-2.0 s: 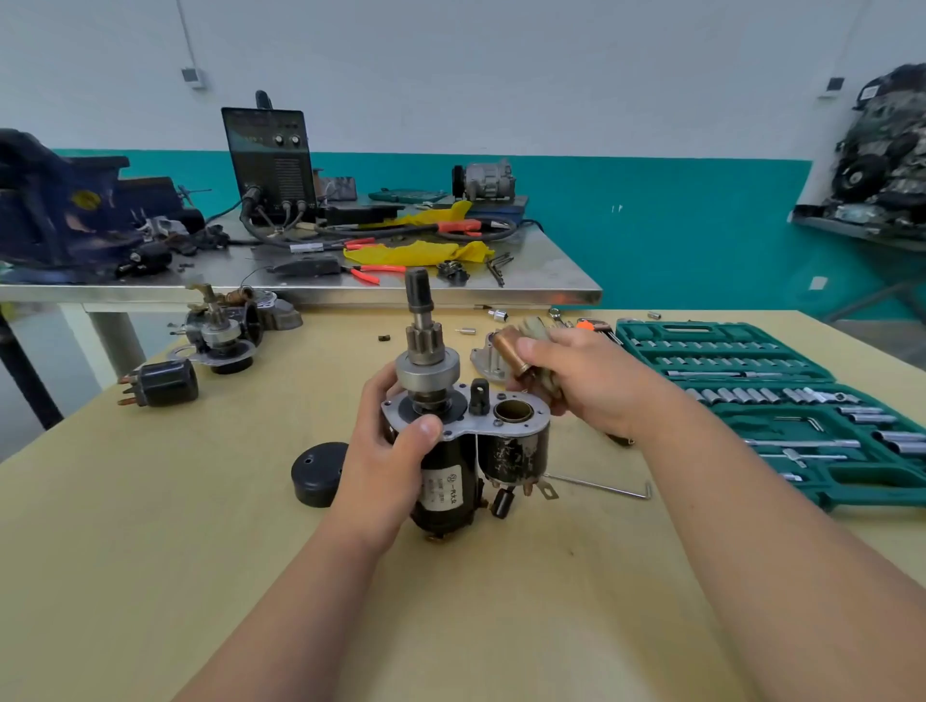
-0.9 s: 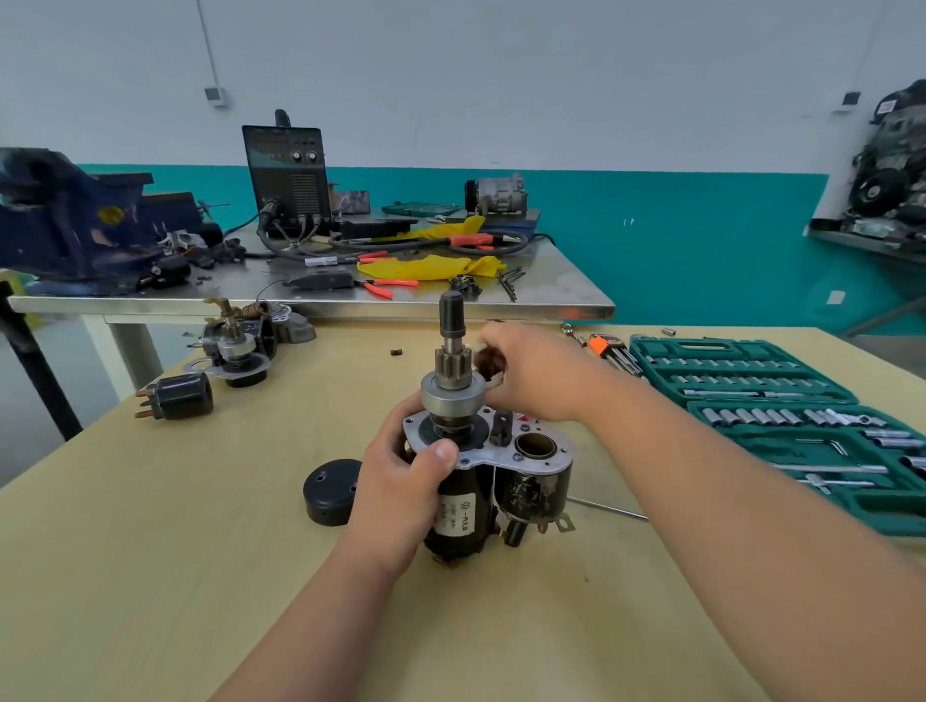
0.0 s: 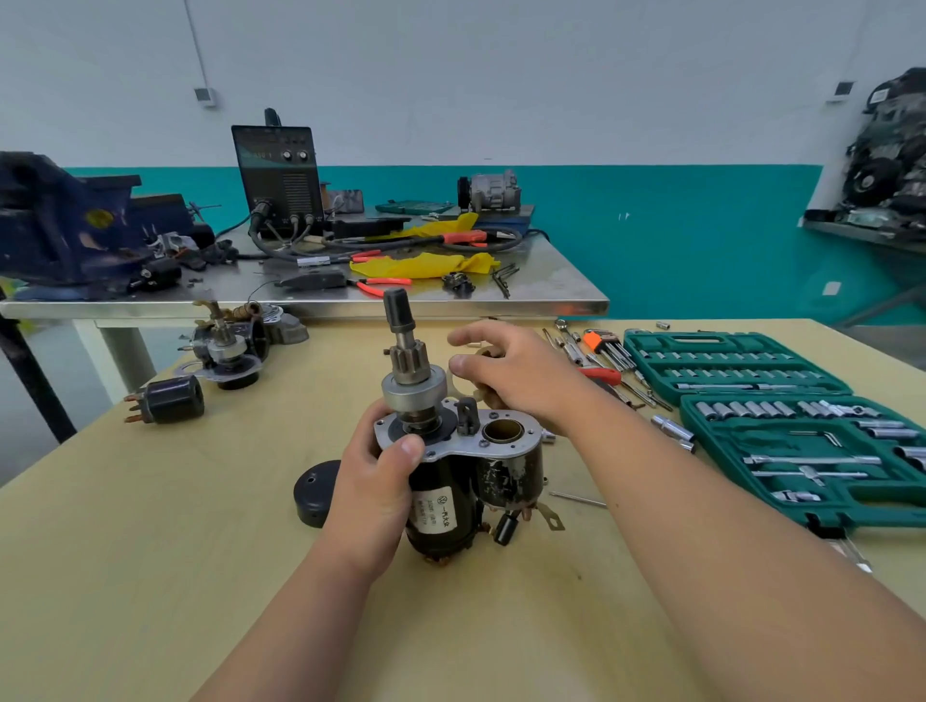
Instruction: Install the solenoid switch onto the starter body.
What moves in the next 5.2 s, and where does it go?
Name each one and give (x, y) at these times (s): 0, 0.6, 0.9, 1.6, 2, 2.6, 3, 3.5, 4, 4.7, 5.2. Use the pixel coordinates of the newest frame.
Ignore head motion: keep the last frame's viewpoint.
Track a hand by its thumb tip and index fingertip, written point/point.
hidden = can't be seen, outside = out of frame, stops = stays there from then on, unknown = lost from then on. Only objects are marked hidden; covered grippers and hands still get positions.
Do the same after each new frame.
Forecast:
black starter motor body with pinion shaft: (440, 469) (439, 475) (452, 482) (486, 484) (521, 474) (531, 498) stops
off-white plastic fork lever: (466, 384) (386, 383) (386, 383) (386, 383) (531, 376) (551, 370) (544, 461) (533, 468) (514, 494) (498, 460) (505, 469)
copper solenoid plunger: (489, 355) hidden hidden (565, 346) (600, 342) (610, 364) (568, 432) (561, 442) (562, 446) (573, 436) (566, 437)
left hand: (421, 448)/(433, 396) (439, 452)/(445, 396) (462, 464)/(461, 407) (503, 460)/(482, 401) (551, 409)/(543, 410) (536, 388)/(549, 367) (543, 468)/(544, 461) (520, 467)/(538, 484) (498, 477)/(541, 465) (487, 449)/(518, 432) (491, 459)/(522, 449)
right hand: (450, 360)/(445, 349) (428, 394)/(425, 405) (451, 355)/(439, 350) (566, 329)/(554, 340) (610, 316)/(592, 332) (614, 341)/(595, 351) (561, 395)/(555, 420) (540, 412)/(539, 429) (543, 403)/(544, 442) (567, 399)/(551, 424) (549, 435)/(533, 417)

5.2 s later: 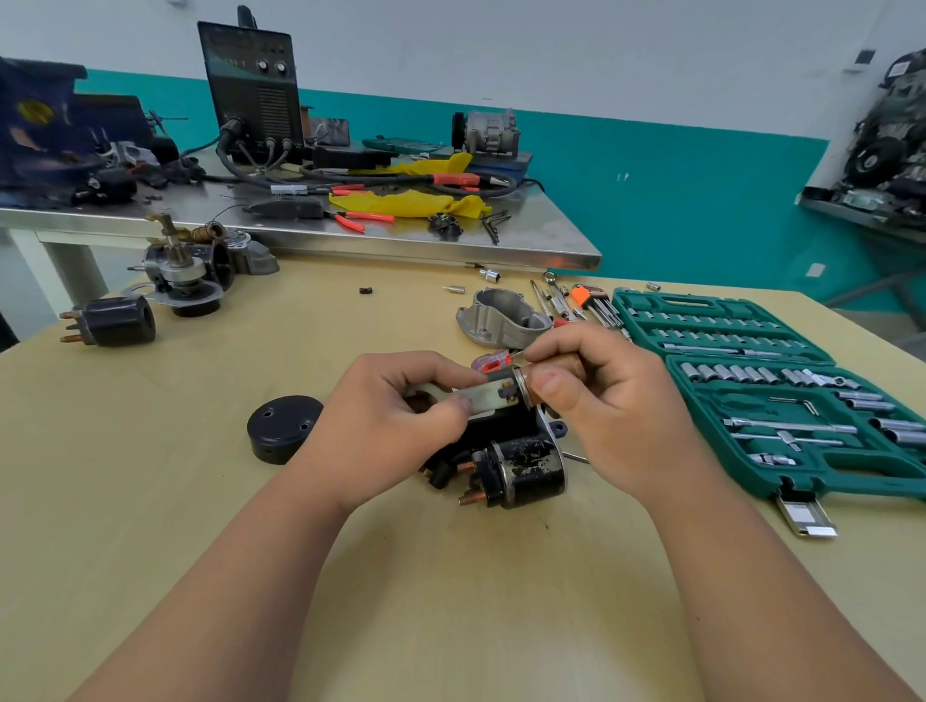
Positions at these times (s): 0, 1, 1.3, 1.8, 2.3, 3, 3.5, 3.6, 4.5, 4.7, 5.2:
black starter motor body with pinion shaft: (495, 437) (495, 437) (495, 437) (495, 437) (516, 434) (489, 401) (402, 397) (402, 401) (373, 385) (366, 378) (372, 388)
off-white plastic fork lever: (477, 397) (473, 384) (472, 381) (487, 355) (629, 326) (557, 319) (461, 307) (448, 313) (412, 295) (416, 296) (421, 306)
copper solenoid plunger: (550, 376) (531, 360) (513, 369) (538, 387) (643, 368) (594, 371) hidden hidden hidden hidden hidden
left hand: (464, 399)/(499, 389) (473, 362)/(495, 371) (468, 368)/(491, 382) (449, 306)/(492, 344) (564, 359)/(546, 360) (515, 362)/(466, 309) (438, 346)/(352, 319) (449, 354)/(357, 317) (408, 337)/(400, 301) (375, 303)/(395, 292) (365, 294)/(396, 292)
right hand: (531, 373)/(515, 353) (540, 335)/(516, 348) (523, 340)/(488, 381) (542, 346)/(500, 344) (652, 339)/(646, 315) (605, 339)/(585, 312) (487, 298)/(467, 275) (475, 300)/(451, 279) (428, 270)/(406, 248) (428, 283)/(411, 264) (438, 293)/(425, 270)

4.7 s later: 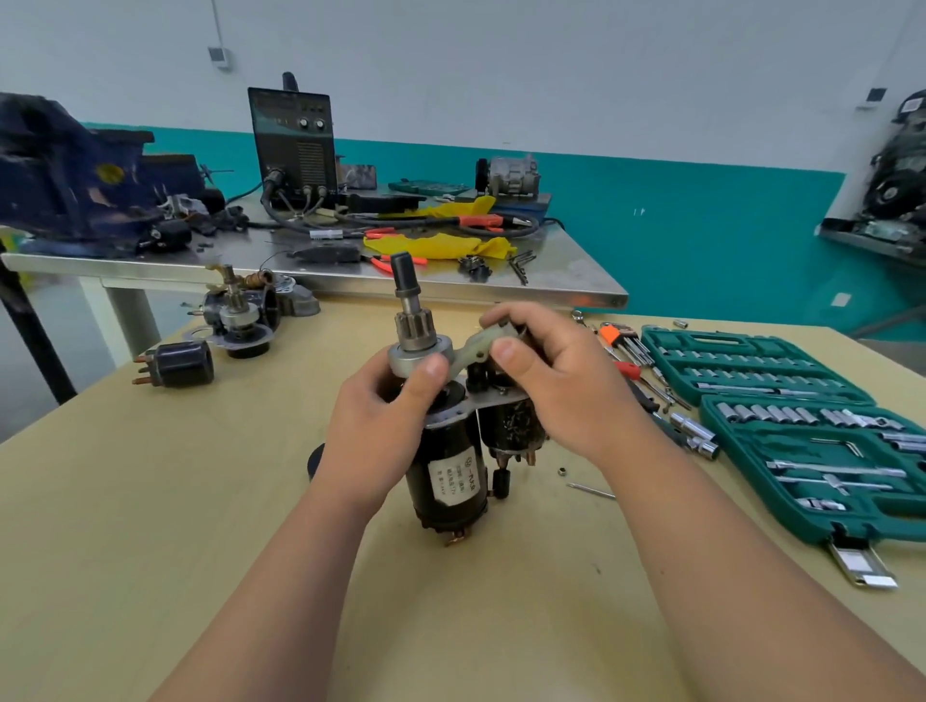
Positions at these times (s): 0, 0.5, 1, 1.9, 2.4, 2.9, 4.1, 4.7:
black starter motor body with pinion shaft: (446, 431) (451, 440) (444, 444) (436, 459) (430, 461) (404, 459) (374, 443) (423, 477)
off-white plastic fork lever: (476, 349) (480, 359) (456, 359) (458, 361) (459, 371) (643, 237) hidden (423, 377)
copper solenoid plunger: hidden hidden (511, 375) (508, 386) (498, 399) (667, 290) hidden (479, 407)
left hand: (444, 359)/(457, 346) (437, 351)/(457, 346) (419, 348)/(453, 356) (426, 346)/(446, 335) (406, 341)/(445, 341) (348, 358)/(406, 353) (278, 337)/(335, 342) (370, 345)/(435, 343)
right hand: (489, 338)/(474, 321) (498, 347)/(486, 326) (478, 328)/(468, 351) (474, 349)/(457, 342) (470, 376)/(459, 367) (681, 237)/(649, 253) (650, 356)/(628, 362) (442, 352)/(438, 353)

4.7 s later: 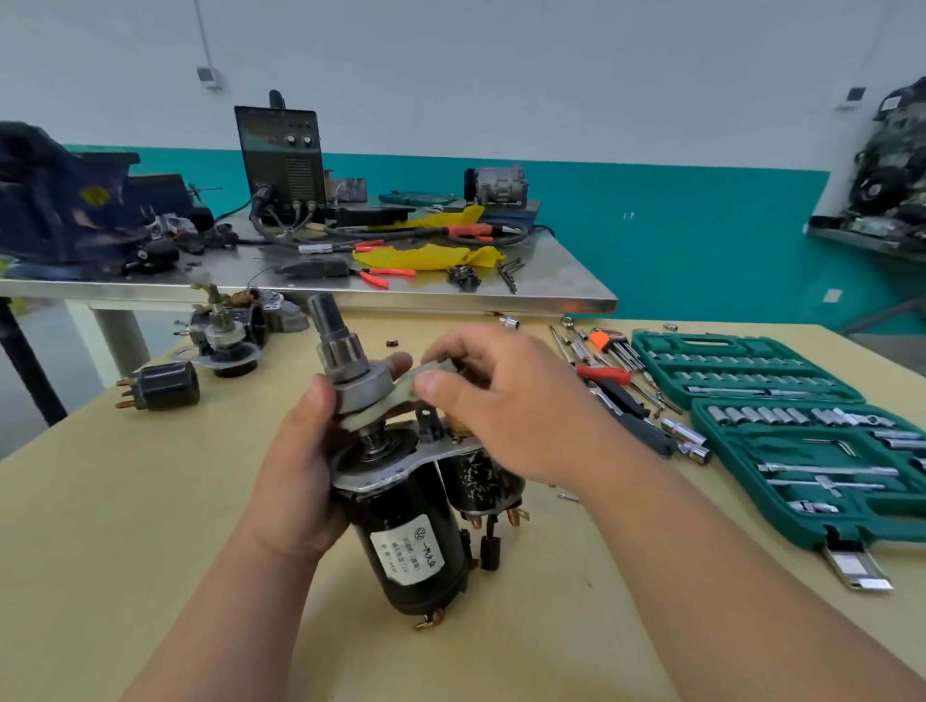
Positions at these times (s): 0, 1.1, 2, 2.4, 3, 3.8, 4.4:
black starter motor body with pinion shaft: (398, 499) (459, 504) (333, 464) (317, 477) (266, 472) (223, 457) (224, 463)
off-white plastic fork lever: (399, 395) (507, 410) (332, 391) (319, 397) (236, 402) hidden hidden
copper solenoid plunger: (457, 424) (542, 444) (377, 390) (361, 400) hidden hidden hidden
round black end cap: (302, 488) (302, 488) (302, 488) (302, 488) (302, 488) (416, 396) (475, 432)
small chrome socket: (551, 437) (551, 437) (551, 437) (551, 437) (563, 444) (596, 427) (596, 427)
left hand: (341, 366)/(413, 359) (458, 386)/(485, 371) (297, 361)/(331, 375) (254, 379)/(299, 373) (192, 391)/(243, 385) (142, 410)/(177, 378) (156, 409)/(185, 391)
right hand: (417, 370)/(415, 370) (536, 393)/(500, 403) (567, 320)/(552, 330) (575, 398)/(560, 388) (567, 442)/(571, 439) (395, 413)/(414, 360) (353, 411)/(377, 385)

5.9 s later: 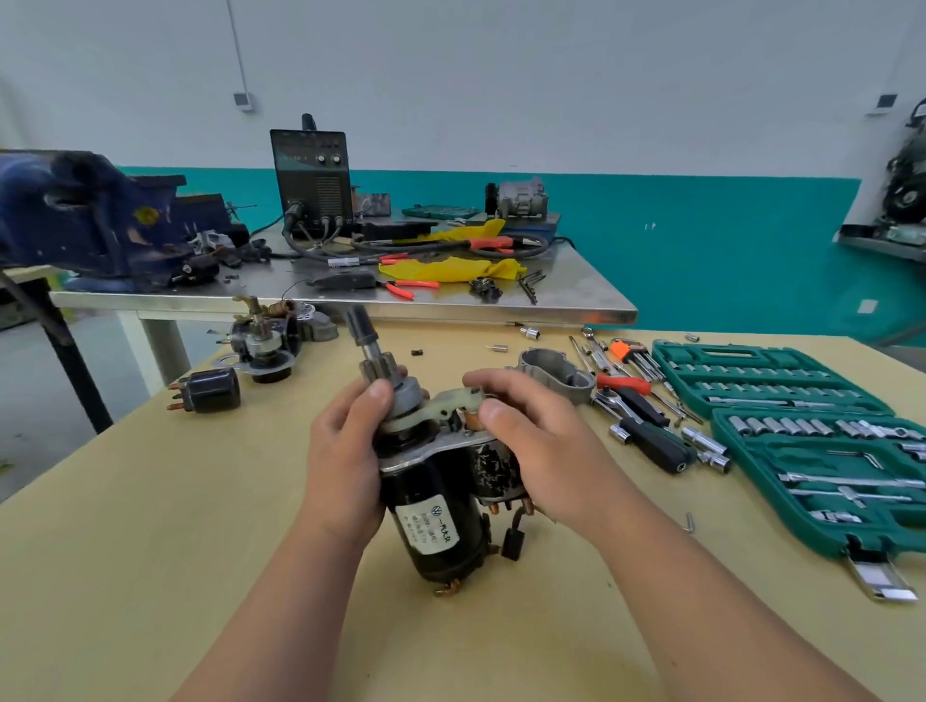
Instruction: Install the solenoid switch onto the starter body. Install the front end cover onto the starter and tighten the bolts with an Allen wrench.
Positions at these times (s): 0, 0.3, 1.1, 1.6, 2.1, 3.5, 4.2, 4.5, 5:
black starter motor body with pinion shaft: (425, 481) (449, 481) (466, 453) (462, 460) (475, 475) (462, 489) (439, 484) (451, 483) (453, 483)
off-white plastic fork lever: (441, 407) (477, 410) (493, 390) (488, 392) (511, 406) (510, 420) (478, 418) (497, 421) (506, 422)
copper solenoid plunger: (477, 418) (494, 414) (529, 406) (525, 409) (543, 425) (541, 441) (512, 434) (528, 442) (531, 443)
silver aluminum front end cover: (554, 373) (554, 373) (554, 373) (554, 373) (554, 373) (554, 373) (539, 375) (545, 316) (494, 277)
left hand: (394, 384)/(418, 376) (434, 385)/(461, 377) (437, 351)/(474, 364) (424, 366)/(469, 363) (474, 398)/(473, 363) (507, 516)/(465, 438) (473, 511)/(455, 446) (483, 514)/(461, 446) (489, 515)/(465, 443)
right hand: (478, 403)/(450, 373) (503, 404)/(478, 397) (530, 375)/(508, 383) (519, 374)/(500, 378) (544, 389)/(515, 390) (548, 398)/(503, 393) (560, 380)/(569, 368) (607, 293)/(589, 308) (544, 300)/(510, 293)

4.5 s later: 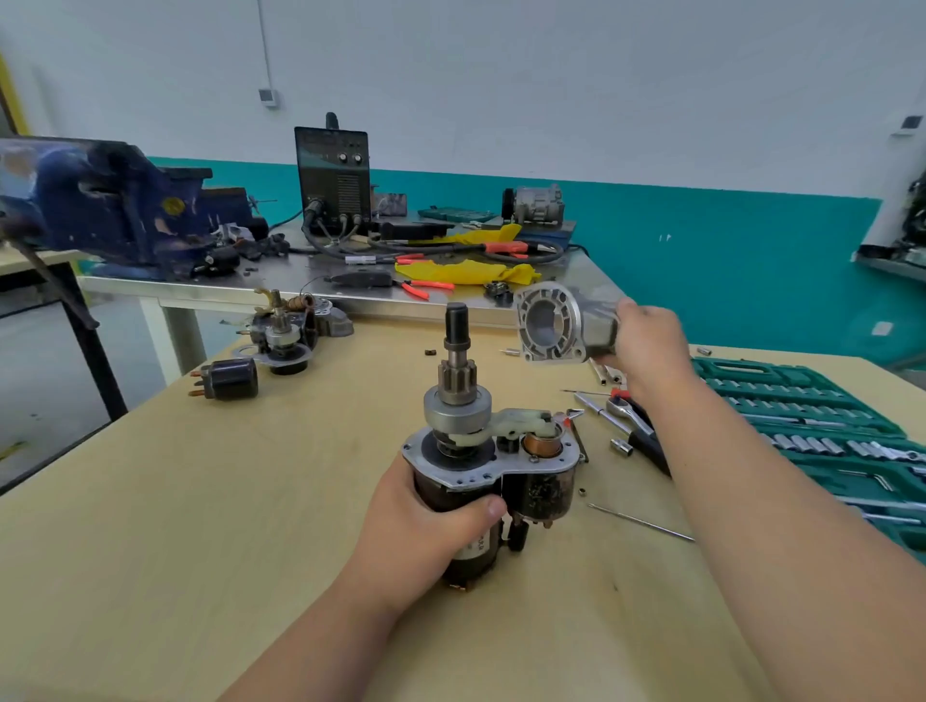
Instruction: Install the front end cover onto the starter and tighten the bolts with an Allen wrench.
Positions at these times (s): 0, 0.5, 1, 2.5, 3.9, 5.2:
black starter motor body with pinion shaft: (466, 481) (469, 480) (471, 488) (462, 495) (460, 497) (402, 476)
silver aluminum front end cover: (561, 323) (518, 283) (483, 374) (475, 415) (457, 416) (403, 401)
left hand: (497, 511)/(477, 445) (503, 513)/(481, 442) (503, 512)/(481, 447) (500, 507)/(461, 421) (455, 447)/(433, 391) (394, 440)/(379, 396)
right hand: (623, 303)/(605, 317) (565, 307)/(533, 299) (563, 273)/(562, 292) (493, 453)/(524, 395) (590, 435)/(586, 431) (517, 359)/(507, 366)

